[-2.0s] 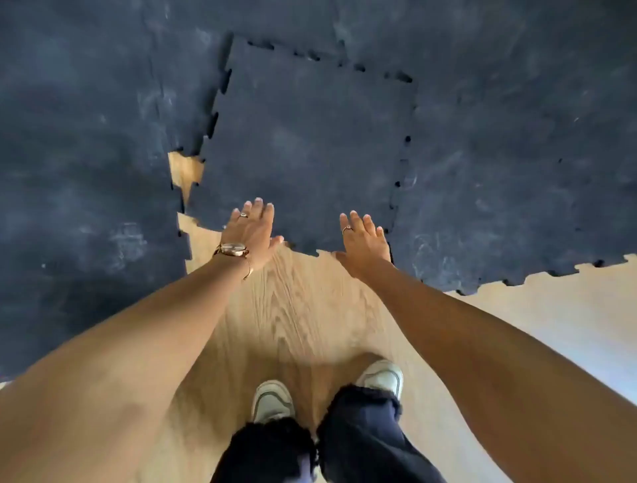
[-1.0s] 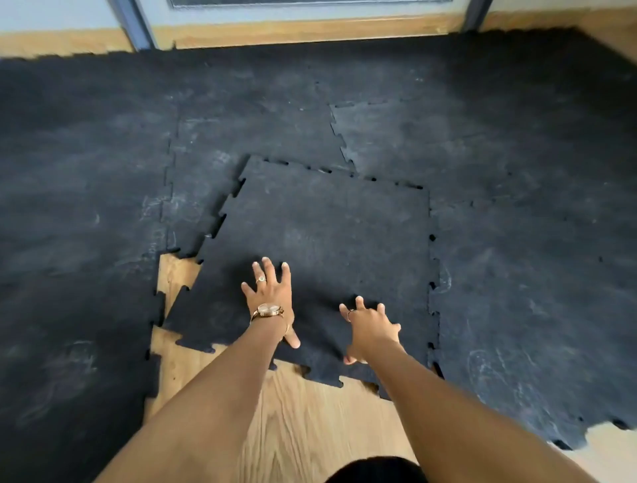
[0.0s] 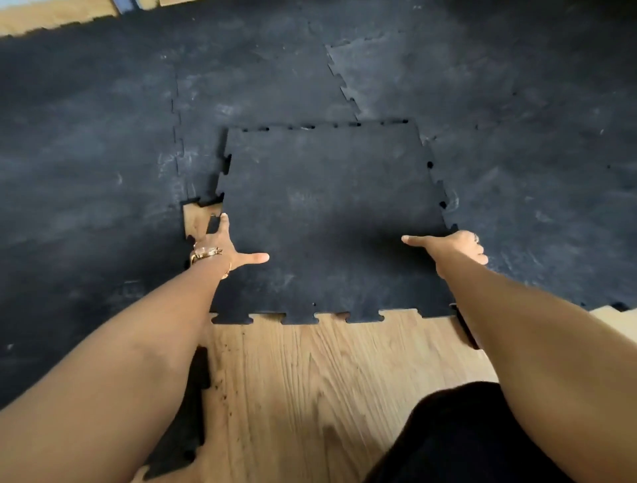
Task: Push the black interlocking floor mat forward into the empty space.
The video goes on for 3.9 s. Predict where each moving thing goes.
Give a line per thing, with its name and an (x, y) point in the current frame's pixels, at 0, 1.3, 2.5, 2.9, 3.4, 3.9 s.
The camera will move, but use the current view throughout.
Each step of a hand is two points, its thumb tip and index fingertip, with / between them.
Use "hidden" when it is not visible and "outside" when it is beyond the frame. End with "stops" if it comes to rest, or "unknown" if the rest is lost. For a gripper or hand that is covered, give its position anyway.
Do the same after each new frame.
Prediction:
black interlocking floor mat: (326, 211) (311, 285) (308, 287) (311, 280) (301, 278) (302, 267)
left hand: (269, 258)/(222, 214) (247, 367)/(191, 314) (246, 367)/(193, 311) (251, 365)/(197, 311) (249, 360)/(196, 311) (369, 250)/(342, 223)
right hand: (402, 240)/(466, 246) (412, 291)/(473, 284) (421, 286)/(451, 272) (425, 252)/(471, 243) (422, 290)/(454, 275) (486, 230)/(504, 244)

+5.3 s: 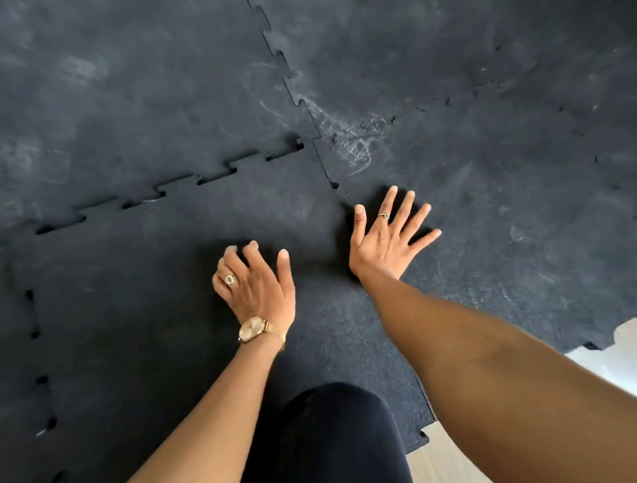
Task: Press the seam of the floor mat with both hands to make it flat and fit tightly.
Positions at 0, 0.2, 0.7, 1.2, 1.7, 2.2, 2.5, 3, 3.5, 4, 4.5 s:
black interlocking floor mat: (207, 331) (204, 324) (200, 315) (211, 294) stops
left hand: (283, 255)/(250, 250) (241, 210)/(205, 206) (242, 207)/(199, 195) (241, 206)/(198, 195) (241, 206)/(199, 195) (239, 207)/(199, 199) (240, 206)/(201, 197) (243, 207)/(202, 196) (241, 208)/(201, 197) (141, 112)/(110, 69) (49, 111)/outside
right hand: (361, 207)/(396, 192) (360, 206)/(396, 195) (371, 204)/(395, 199) (367, 129)/(392, 123) (289, 164)/(305, 124) (253, 119)/(266, 81) (193, 78)/(210, 27) (215, 76)/(231, 25) (177, 74)/(191, 28) (221, 111)/(219, 75) (189, 130)/(222, 108)

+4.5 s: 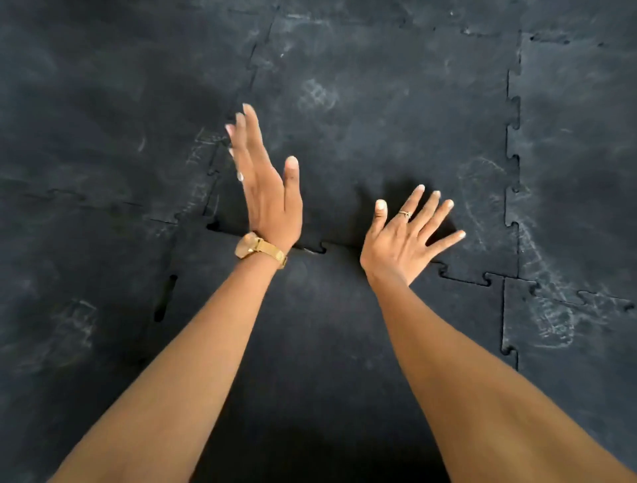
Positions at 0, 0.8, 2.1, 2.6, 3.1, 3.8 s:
left hand: (285, 146)/(236, 111) (235, 177)/(204, 139) (181, 237)/(152, 192) (203, 270)/(182, 233) (168, 318)/(138, 288) (166, 333)/(128, 290)
right hand: (383, 203)/(424, 191) (303, 202)/(343, 178) (244, 278)/(277, 250) (197, 319)/(236, 285) (202, 334)/(227, 298) (191, 440)/(196, 392)

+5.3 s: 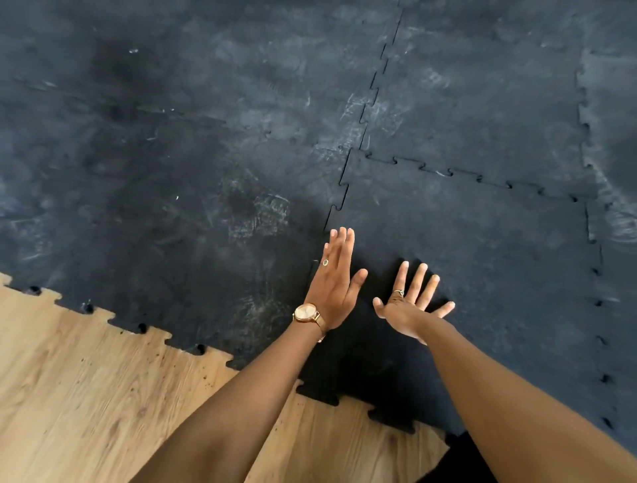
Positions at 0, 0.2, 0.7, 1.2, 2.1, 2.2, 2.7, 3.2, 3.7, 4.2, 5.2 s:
left hand: (362, 266)/(348, 230) (363, 313)/(353, 273) (344, 276)/(314, 238) (339, 268)/(323, 235) (352, 301)/(331, 260) (352, 301)/(333, 260) (342, 268)/(336, 240) (371, 255)/(360, 219) (373, 230)/(356, 199) (377, 236)/(359, 196) (348, 309)/(332, 272)

